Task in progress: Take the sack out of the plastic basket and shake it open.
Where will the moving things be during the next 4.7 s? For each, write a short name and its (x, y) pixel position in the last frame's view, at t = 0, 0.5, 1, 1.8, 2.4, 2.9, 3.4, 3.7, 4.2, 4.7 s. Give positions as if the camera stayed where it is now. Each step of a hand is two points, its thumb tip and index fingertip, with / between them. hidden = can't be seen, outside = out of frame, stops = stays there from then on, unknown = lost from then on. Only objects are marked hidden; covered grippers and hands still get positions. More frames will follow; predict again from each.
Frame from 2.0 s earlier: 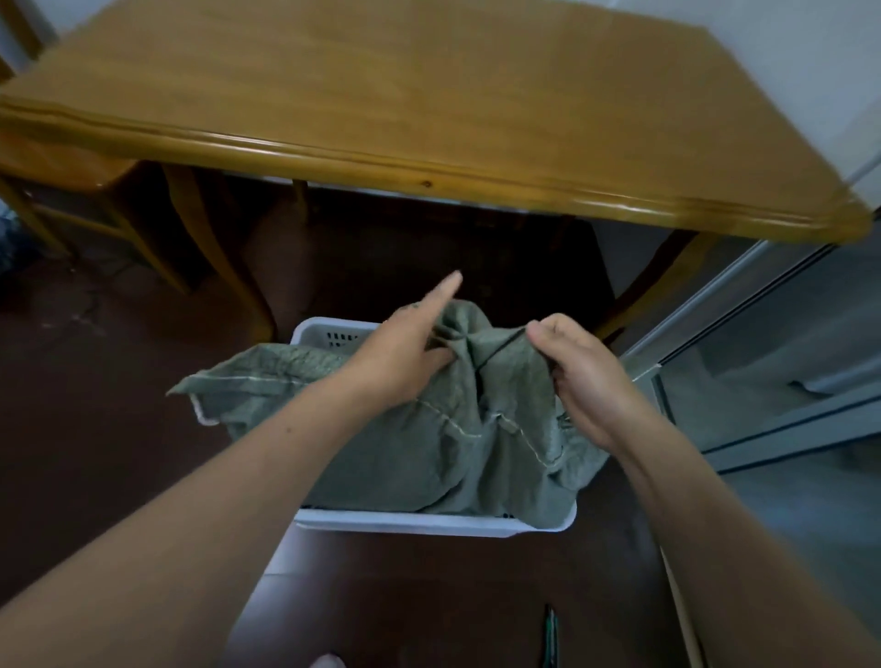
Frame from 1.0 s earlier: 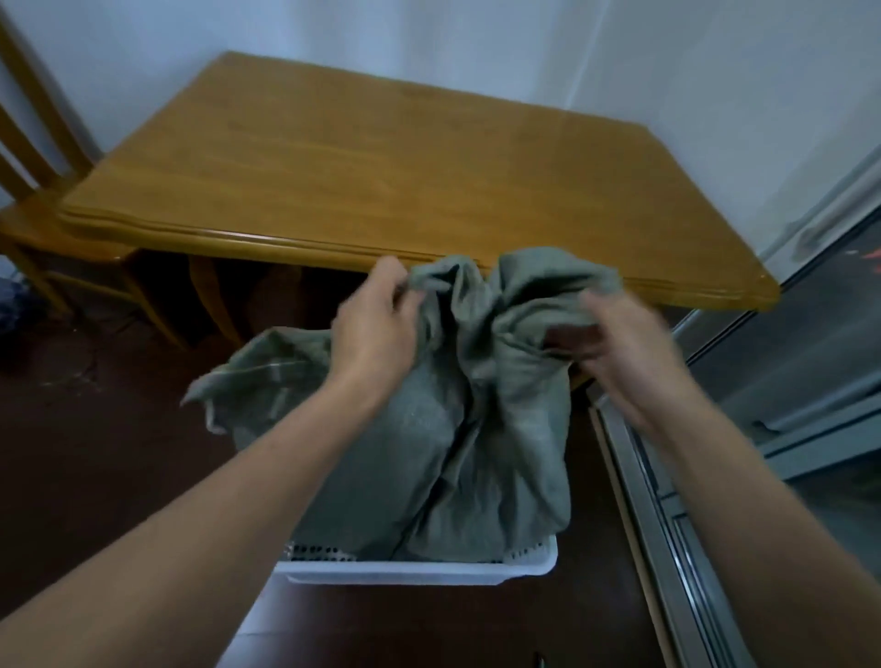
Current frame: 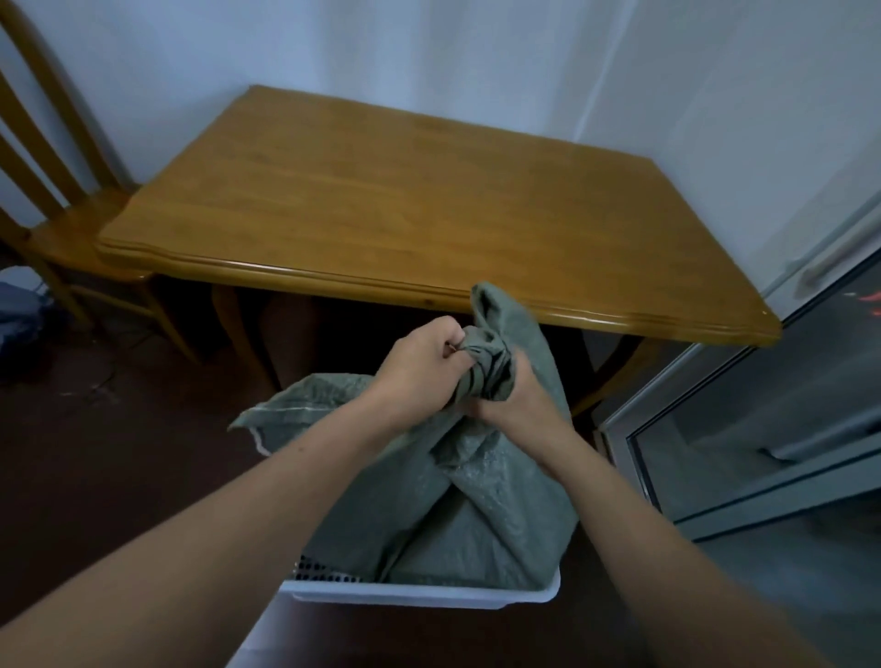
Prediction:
green woven sack: (454, 461) (426, 467) (454, 431) (454, 448) (435, 510) (429, 513) (448, 462) (458, 434) (441, 446) (428, 485)
left hand: (470, 347)/(460, 357) (367, 376)/(381, 387) (446, 271)/(475, 267) (487, 406)/(482, 394) (450, 489)/(425, 422) (412, 512)/(408, 505) (421, 393)/(442, 408) (421, 336)/(449, 354) (403, 389)/(442, 422) (390, 416)/(334, 408)
right hand: (450, 403)/(475, 350) (488, 378)/(487, 361) (539, 310)/(534, 287) (524, 350)/(475, 341) (457, 493)/(452, 488) (464, 554)/(490, 503) (521, 402)/(468, 420) (528, 346)/(477, 366) (446, 497)/(487, 407) (460, 494)/(460, 487)

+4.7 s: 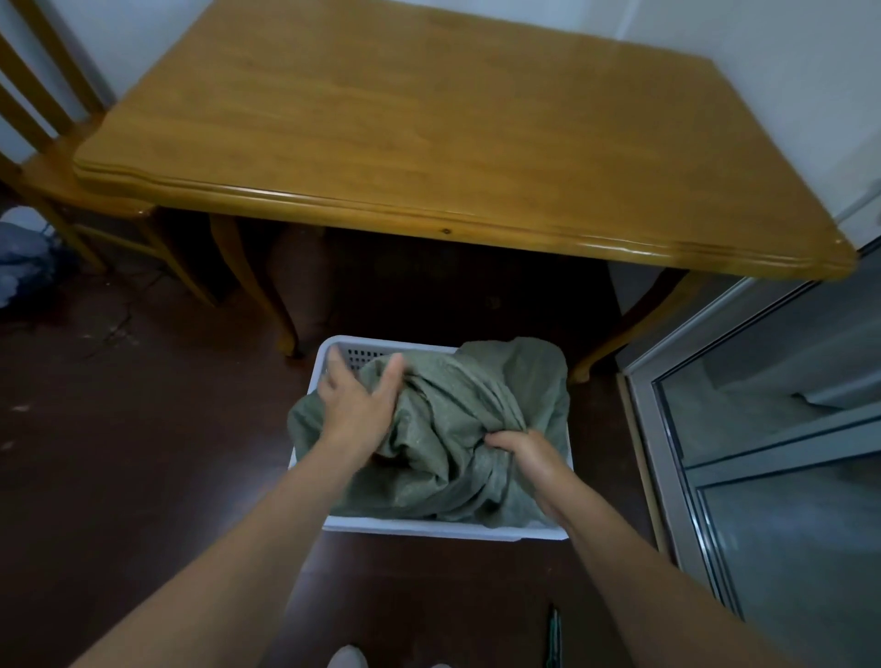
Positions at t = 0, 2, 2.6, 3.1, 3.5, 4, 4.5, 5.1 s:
green woven sack: (447, 430) (461, 378) (469, 398) (465, 371) (484, 353) (488, 353) (458, 401) (458, 421)
left hand: (404, 356)/(342, 348) (428, 314)/(412, 296) (481, 329)/(475, 316) (377, 351)/(386, 352) (395, 349)/(387, 352) (460, 477)/(416, 453) (410, 366)/(417, 353) (476, 409)/(448, 349)
right hand: (482, 439)/(481, 432) (531, 342)/(520, 341) (449, 397)/(486, 351) (525, 311)/(511, 303) (523, 318)/(515, 301) (533, 316)/(514, 307) (537, 370)/(520, 369) (478, 478)/(481, 437)

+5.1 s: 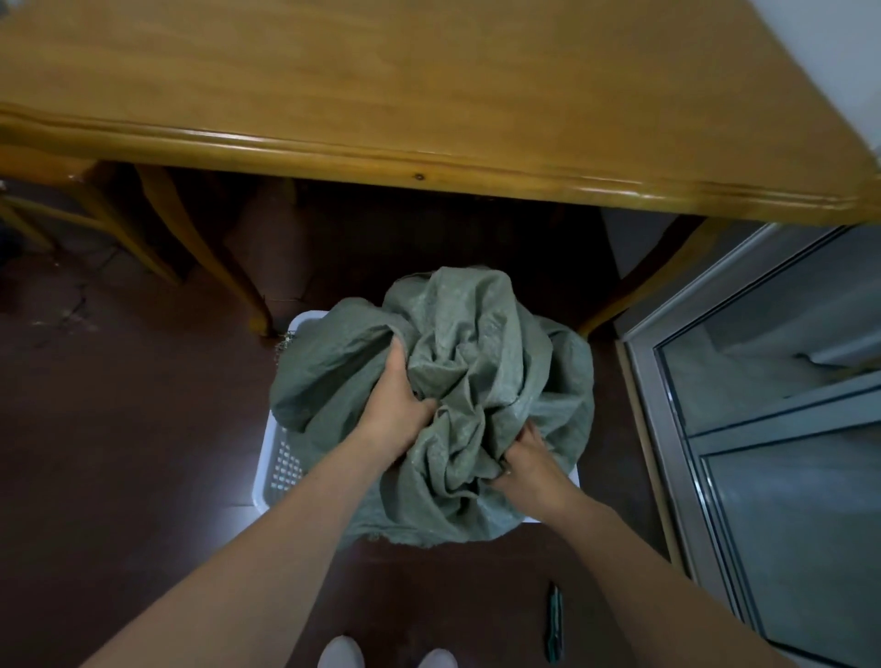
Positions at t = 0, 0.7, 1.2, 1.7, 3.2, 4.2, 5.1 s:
green woven sack: (440, 406) (442, 405) (458, 360) (449, 357) (419, 381) (432, 364) (463, 302)
left hand: (460, 392)/(424, 320) (434, 426)/(444, 382) (425, 391)/(418, 352) (378, 398)/(387, 371) (369, 379)/(337, 339) (404, 336)/(395, 308) (397, 233)/(361, 182)
right hand: (466, 471)/(469, 422) (481, 448)/(476, 420) (523, 483)/(525, 505) (544, 435)/(500, 459) (380, 453)/(377, 423) (487, 364)/(421, 369) (582, 263)/(463, 288)

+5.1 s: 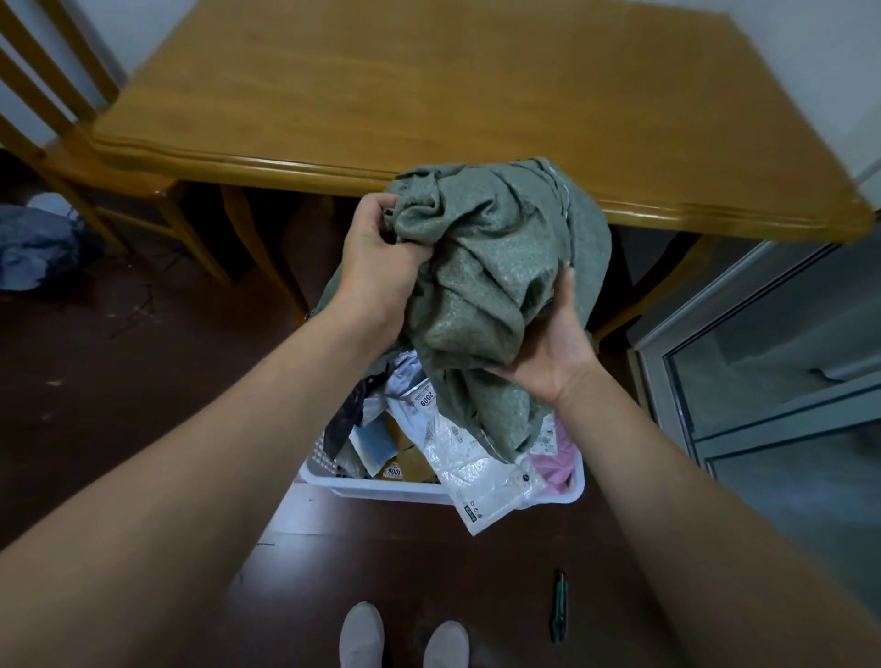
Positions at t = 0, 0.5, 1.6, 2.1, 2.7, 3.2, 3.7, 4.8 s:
green woven sack: (482, 289) (514, 282) (570, 280) (578, 277) (626, 227) (671, 212) (608, 238) outside
left hand: (439, 240)/(419, 207) (458, 221)/(435, 181) (518, 172)/(487, 109) (546, 146)/(505, 71) (607, 70)/outside (658, 41)/outside (658, 129)/(640, 18) outside
right hand: (570, 264)/(482, 284) (622, 240)/(521, 267) (732, 195)/(577, 238) (795, 146)/(609, 204) outside/(672, 130) outside/(670, 103) (695, 117)/(665, 110) outside

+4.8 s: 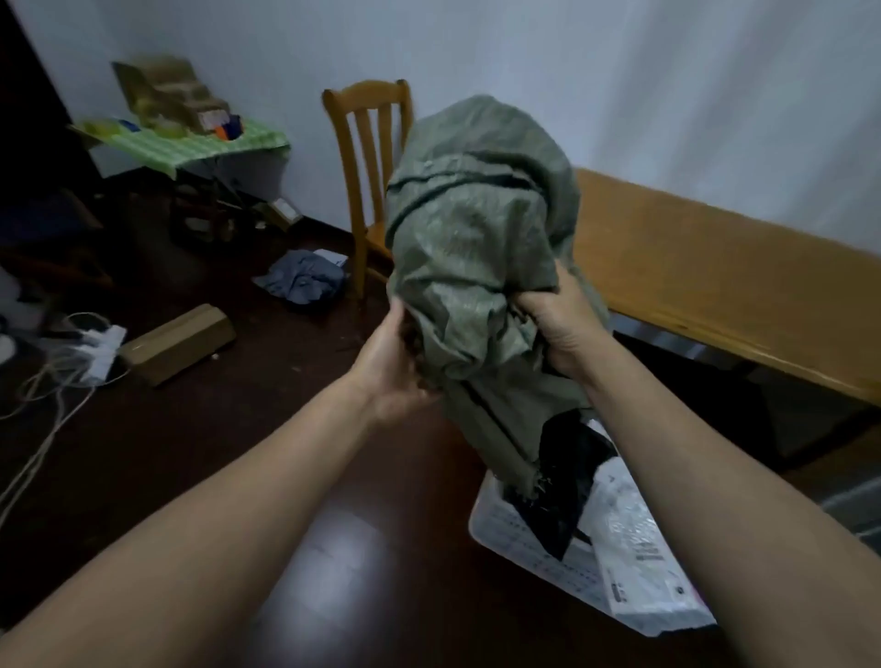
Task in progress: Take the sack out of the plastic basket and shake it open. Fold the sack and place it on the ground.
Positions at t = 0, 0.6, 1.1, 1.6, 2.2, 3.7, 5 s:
green woven sack: (485, 282) (310, 451) (322, 559) (328, 569) (331, 564) (305, 570) (261, 575)
left hand: (399, 287)/(456, 306) (306, 488)/(335, 474) (322, 623)/(344, 610) outside/(326, 605) (327, 639)/(337, 605) (313, 616)/(293, 575) (282, 588)/(261, 565)
right hand: (496, 289)/(506, 245) (343, 466)/(329, 451) (344, 582)/(339, 569) (359, 598)/(351, 595) (371, 587)/(374, 591) (314, 567)/(320, 577) (292, 565)/(295, 539)

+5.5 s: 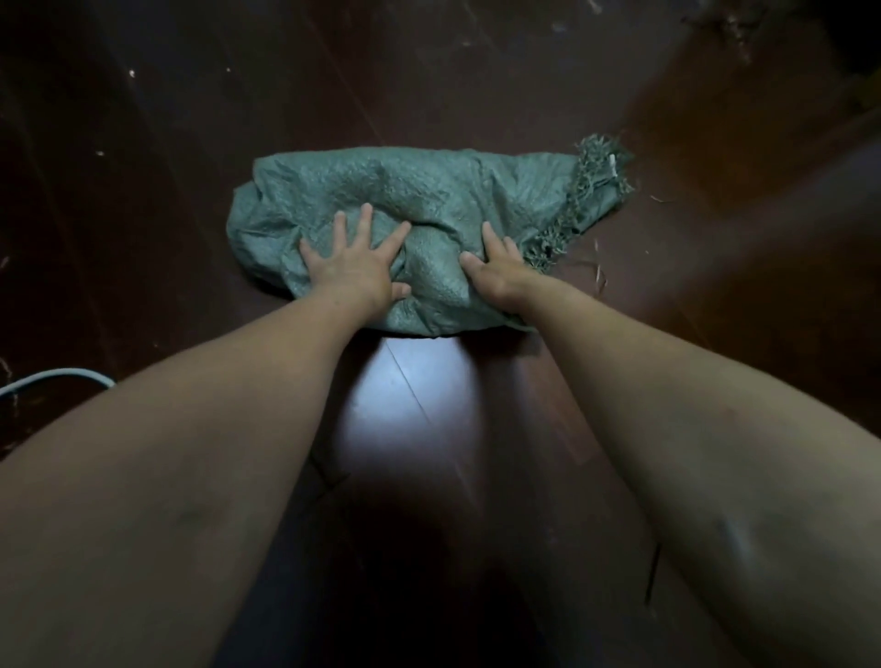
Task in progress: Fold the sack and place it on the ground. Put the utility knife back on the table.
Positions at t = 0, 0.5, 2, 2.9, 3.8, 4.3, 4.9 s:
green woven sack: (413, 234) (403, 202) (749, 221) hidden hidden hidden hidden
left hand: (410, 284)/(404, 216) (389, 250)/(365, 181) outside outside outside unknown
right hand: (464, 255)/(487, 224) (516, 289)/(528, 233) outside outside outside unknown

